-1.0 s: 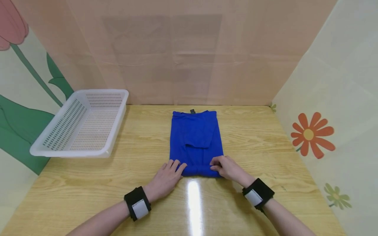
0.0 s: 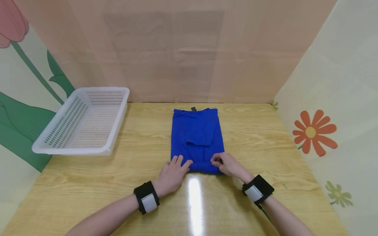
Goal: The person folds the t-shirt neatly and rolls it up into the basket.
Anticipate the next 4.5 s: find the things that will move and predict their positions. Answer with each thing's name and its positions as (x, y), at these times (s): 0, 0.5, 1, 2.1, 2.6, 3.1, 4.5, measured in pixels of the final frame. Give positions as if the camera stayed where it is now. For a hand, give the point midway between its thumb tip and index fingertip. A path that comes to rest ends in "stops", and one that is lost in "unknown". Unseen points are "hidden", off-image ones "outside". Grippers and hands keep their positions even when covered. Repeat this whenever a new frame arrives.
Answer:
blue t-shirt: (197, 141) (197, 139) (196, 139) (197, 136) (197, 135) stops
left hand: (200, 166) (199, 162) (200, 161) (197, 158) (201, 156) (199, 156) (201, 151)
right hand: (222, 164) (218, 166) (220, 162) (215, 159) (218, 155) (217, 153) (214, 152)

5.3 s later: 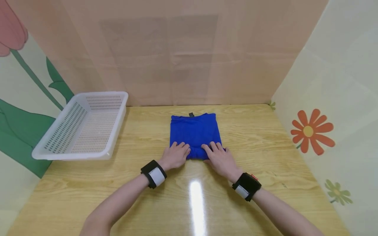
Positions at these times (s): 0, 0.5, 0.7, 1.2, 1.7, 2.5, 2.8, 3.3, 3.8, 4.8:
left hand: (198, 151) (200, 151) (200, 152) (199, 150) (201, 146) (197, 150) (197, 146) (198, 144) (199, 146) (199, 140)
right hand: (213, 153) (216, 152) (216, 151) (216, 149) (216, 152) (216, 146) (216, 145) (215, 149) (216, 145) (212, 145)

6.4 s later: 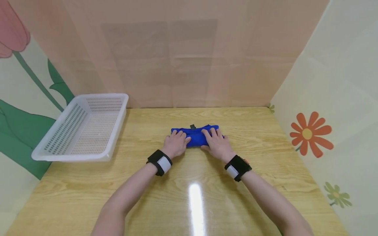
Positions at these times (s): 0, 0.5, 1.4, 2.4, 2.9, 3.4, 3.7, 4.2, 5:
blue t-shirt: (196, 137) (195, 136) (195, 134) (196, 134) (197, 135) (196, 137) (197, 138) (197, 141) (196, 146)
left hand: (197, 137) (198, 136) (199, 134) (200, 133) (199, 133) (198, 135) (198, 136) (198, 142) (204, 149)
right hand: (211, 139) (211, 137) (211, 130) (210, 131) (210, 129) (209, 128) (209, 129) (208, 130) (216, 126)

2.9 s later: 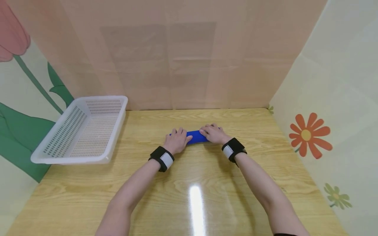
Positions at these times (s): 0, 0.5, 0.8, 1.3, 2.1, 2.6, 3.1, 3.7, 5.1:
blue t-shirt: (196, 137) (196, 138) (196, 140) (196, 142) (196, 147) (198, 148) (200, 149) (189, 145) hidden
left hand: (199, 135) (197, 136) (198, 138) (198, 143) (203, 150) (205, 146) (209, 147) (199, 138) unknown
right hand: (209, 130) (209, 129) (208, 130) (207, 131) (215, 127) (224, 129) (215, 132) (202, 125) unknown

